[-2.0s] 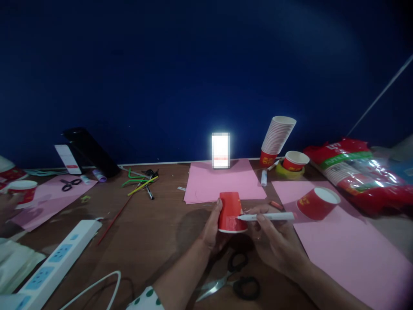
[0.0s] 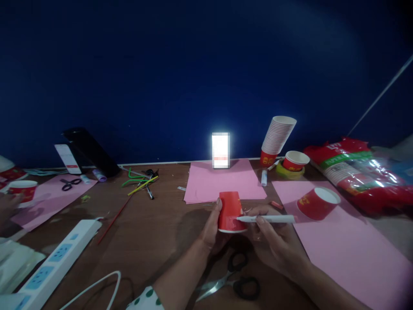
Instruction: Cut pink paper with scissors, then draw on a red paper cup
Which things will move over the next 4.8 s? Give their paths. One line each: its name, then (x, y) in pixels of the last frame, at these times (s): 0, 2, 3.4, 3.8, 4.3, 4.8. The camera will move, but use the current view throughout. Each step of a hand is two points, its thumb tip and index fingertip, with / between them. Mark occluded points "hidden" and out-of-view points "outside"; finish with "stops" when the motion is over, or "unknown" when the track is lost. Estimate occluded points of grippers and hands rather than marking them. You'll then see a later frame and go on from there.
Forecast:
red paper cup: (231, 213) (236, 215) (239, 218) stops
white marker with pink end: (266, 219) hidden (274, 222) stops
left hand: (220, 198)/(241, 209) (225, 201)/(246, 206) (229, 204)/(243, 206) stops

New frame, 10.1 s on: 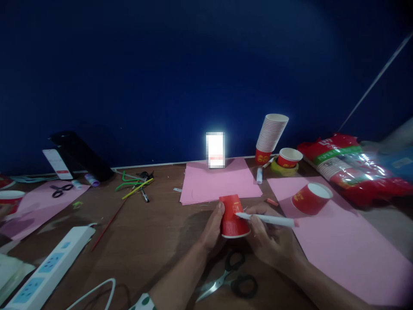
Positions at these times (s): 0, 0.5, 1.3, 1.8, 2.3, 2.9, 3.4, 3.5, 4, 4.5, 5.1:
red paper cup: (233, 216) (233, 216) (225, 202) (228, 203) (232, 206) stops
left hand: (222, 203)/(240, 207) (221, 202)/(236, 203) (216, 198)/(228, 195) (219, 200)/(229, 196) (226, 204)/(231, 200) stops

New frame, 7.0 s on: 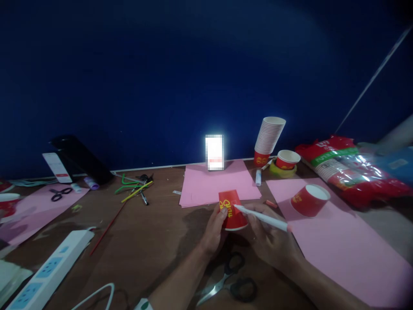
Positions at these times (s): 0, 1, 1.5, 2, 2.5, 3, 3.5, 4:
red paper cup: (232, 210) (232, 209) (231, 209) (229, 207) (226, 205) stops
white marker with pink end: (263, 218) (264, 218) (264, 216) (275, 223) (256, 225) stops

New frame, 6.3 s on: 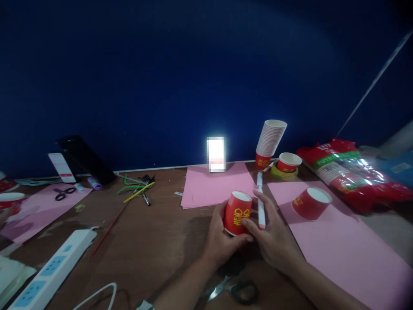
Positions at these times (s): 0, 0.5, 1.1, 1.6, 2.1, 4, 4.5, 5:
red paper cup: (237, 214) (241, 213) (239, 214) (227, 205) (227, 204) (230, 209) stops
white marker with pink end: (261, 208) (262, 207) (261, 207) (278, 213) hidden (259, 235) (260, 236) (266, 235)
left hand: (250, 238)/(229, 200) (249, 237)/(225, 198) (244, 228)/(230, 200) (225, 209)/(227, 201) (221, 206)/(229, 205) (219, 204)/(233, 205) (220, 204)/(234, 209) (216, 204)/(230, 204)
right hand: (245, 216)/(252, 192) (249, 211)/(254, 189) (247, 214)/(251, 190) (266, 207)/(260, 195) unknown

